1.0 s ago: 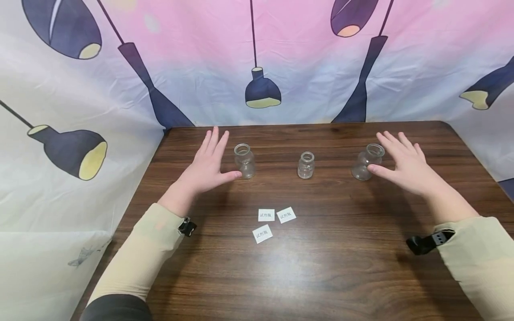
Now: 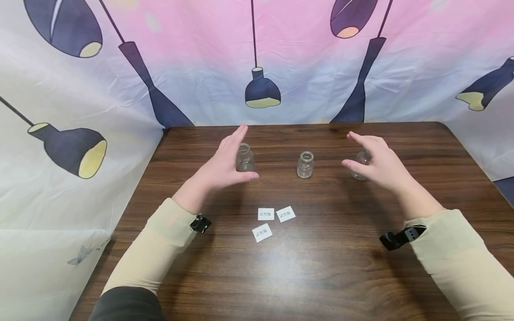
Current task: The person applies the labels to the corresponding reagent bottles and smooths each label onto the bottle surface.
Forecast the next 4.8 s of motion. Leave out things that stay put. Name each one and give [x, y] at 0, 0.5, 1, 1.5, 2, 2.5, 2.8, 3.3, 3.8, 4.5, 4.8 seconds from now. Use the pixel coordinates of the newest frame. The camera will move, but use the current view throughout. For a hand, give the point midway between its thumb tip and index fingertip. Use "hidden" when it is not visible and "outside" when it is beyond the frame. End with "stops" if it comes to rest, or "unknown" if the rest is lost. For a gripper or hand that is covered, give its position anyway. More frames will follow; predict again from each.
left hand: [246, 150] [256, 154] [264, 162] [272, 176] [271, 186] [271, 193] [272, 198] [272, 201] [271, 204] stops
right hand: [341, 148] [330, 151] [320, 162] [311, 173] [301, 185] [295, 194] [294, 198] [287, 206] [284, 211] [283, 214] [285, 208]

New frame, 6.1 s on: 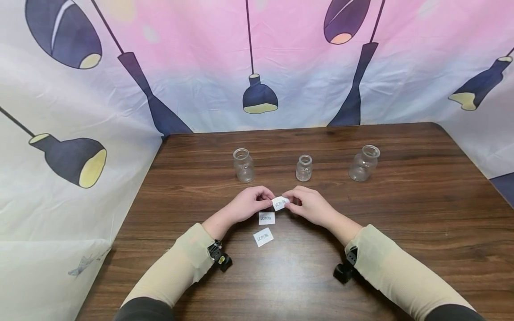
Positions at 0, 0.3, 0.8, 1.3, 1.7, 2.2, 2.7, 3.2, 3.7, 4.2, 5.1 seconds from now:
left hand: [267, 202] [266, 201] [264, 201] [265, 200] [267, 200] [268, 199] [269, 199] [268, 199] [267, 199] [264, 197] [255, 198]

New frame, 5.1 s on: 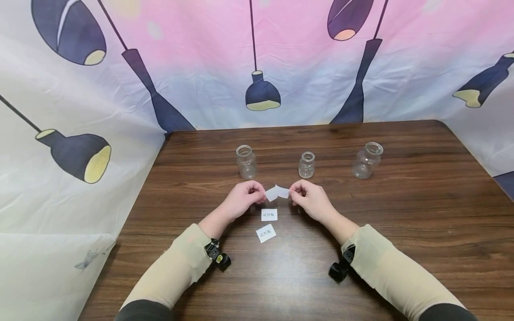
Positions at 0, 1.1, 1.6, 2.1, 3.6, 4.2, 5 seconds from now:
white printed label: [283, 192] [284, 190] [283, 190] [284, 190] [276, 184] [273, 183] [267, 181]
white label backing paper: [271, 193] [259, 194] [248, 195] [237, 199] hidden hidden hidden
left hand: [258, 195] [246, 197] [234, 199] [225, 202] [258, 184] stops
right hand: [285, 193] [287, 192] [287, 191] [287, 191] [278, 185] [276, 184] [261, 185]

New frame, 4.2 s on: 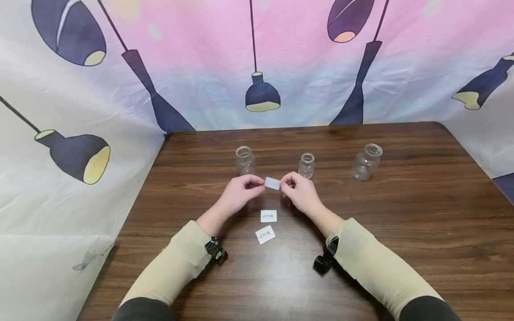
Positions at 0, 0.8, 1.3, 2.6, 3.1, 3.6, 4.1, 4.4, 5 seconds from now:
white printed label: [272, 184] [266, 182] [262, 184] [250, 180] [248, 178] stops
left hand: [258, 186] [259, 185] [252, 184] [236, 182] [235, 181] [232, 179] [234, 178] stops
right hand: [275, 185] [260, 186] [263, 183] [252, 179] [249, 178] [248, 177] stops

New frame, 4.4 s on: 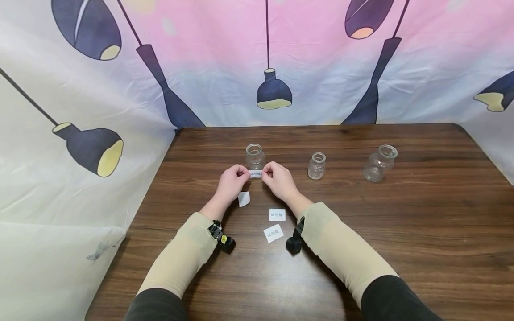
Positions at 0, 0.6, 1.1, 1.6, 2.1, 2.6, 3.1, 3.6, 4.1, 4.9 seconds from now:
left hand: [242, 174] [242, 172] [240, 171] [240, 166] [244, 163] [244, 161] [242, 161] [240, 163] stops
right hand: [257, 173] [258, 171] [259, 171] [258, 164] stops

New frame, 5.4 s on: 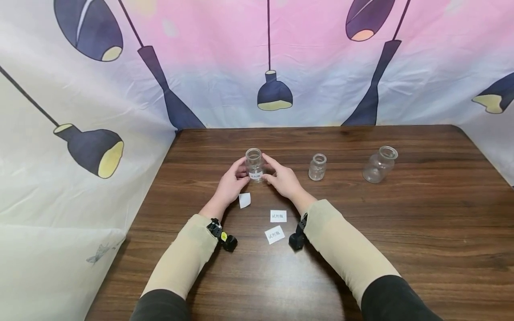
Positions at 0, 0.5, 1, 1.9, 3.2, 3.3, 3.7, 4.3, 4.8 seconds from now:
left hand: [241, 167] [238, 164] [235, 162] [231, 161] [259, 186] [261, 188] [266, 193] [269, 204] [271, 209]
right hand: [256, 164] [258, 165] [266, 165] [272, 169] [283, 183] [284, 185] [285, 191] [286, 196] [287, 196]

